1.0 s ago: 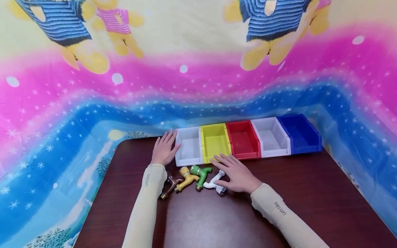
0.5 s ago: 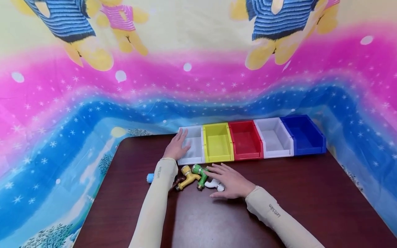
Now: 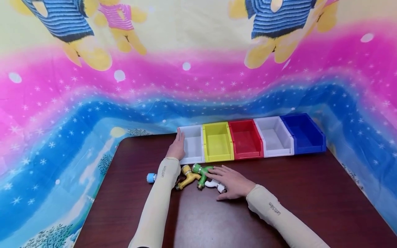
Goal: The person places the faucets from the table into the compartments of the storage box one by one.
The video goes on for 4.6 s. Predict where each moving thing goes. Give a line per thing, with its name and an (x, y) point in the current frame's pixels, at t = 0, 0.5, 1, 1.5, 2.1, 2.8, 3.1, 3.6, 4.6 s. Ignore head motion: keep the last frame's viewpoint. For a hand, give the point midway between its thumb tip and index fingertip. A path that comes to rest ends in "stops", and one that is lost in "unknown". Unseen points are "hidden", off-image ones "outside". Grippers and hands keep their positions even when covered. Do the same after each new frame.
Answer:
white faucet: (215, 185) (216, 185) (216, 185) (216, 185) (216, 182) (218, 173) (219, 170) (224, 164) (240, 150)
right hand: (212, 187) (215, 190) (215, 191) (215, 191) (215, 187) (217, 179) (218, 176) (223, 170) (239, 154)

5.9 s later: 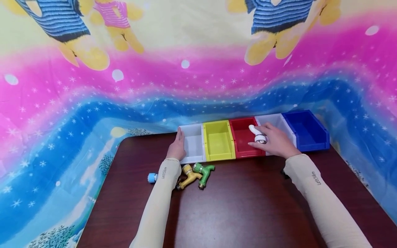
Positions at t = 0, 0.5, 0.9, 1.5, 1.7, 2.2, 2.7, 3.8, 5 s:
white faucet: (257, 134) (263, 130) (270, 127) (277, 124) (280, 123) (288, 122) (292, 121) (302, 120) (300, 126)
right hand: (255, 136) (261, 130) (267, 127) (278, 121) (280, 121) (284, 119) (291, 115) (301, 118) (303, 123)

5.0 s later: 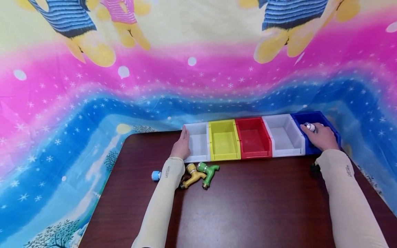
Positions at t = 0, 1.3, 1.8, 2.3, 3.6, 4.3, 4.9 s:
right hand: (313, 125) (314, 127) (312, 130) (311, 131) stops

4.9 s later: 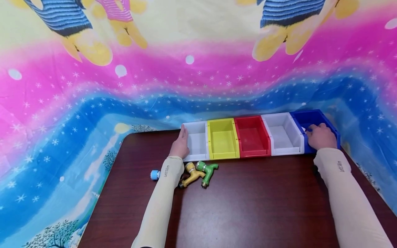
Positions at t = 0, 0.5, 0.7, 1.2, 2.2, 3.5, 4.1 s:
right hand: (313, 130) (312, 121) (302, 117) (272, 118) (225, 145) (207, 174) (205, 180)

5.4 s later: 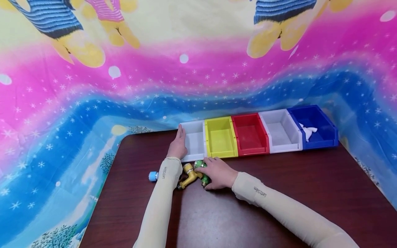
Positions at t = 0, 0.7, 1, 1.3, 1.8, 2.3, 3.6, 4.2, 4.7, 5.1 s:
green faucet: (203, 172) (203, 165) (205, 161) (207, 157) (213, 150) (223, 143) (246, 129) (251, 126) (257, 122) (260, 123)
right hand: (202, 180) (201, 174) (202, 171) (205, 167) (211, 161) (220, 153) (243, 139) (247, 136) (256, 126) (261, 127)

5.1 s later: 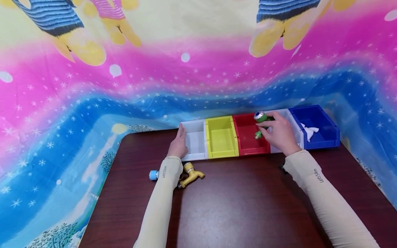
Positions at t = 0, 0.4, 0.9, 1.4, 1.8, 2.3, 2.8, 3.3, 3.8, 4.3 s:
green faucet: (262, 123) (268, 123) (276, 124) (280, 127) (280, 128) (280, 129) (280, 129) (279, 129) stops
right hand: (262, 126) (269, 127) (278, 127) (281, 129) (281, 131) (280, 133) (280, 133) (279, 133) (278, 135) (278, 136)

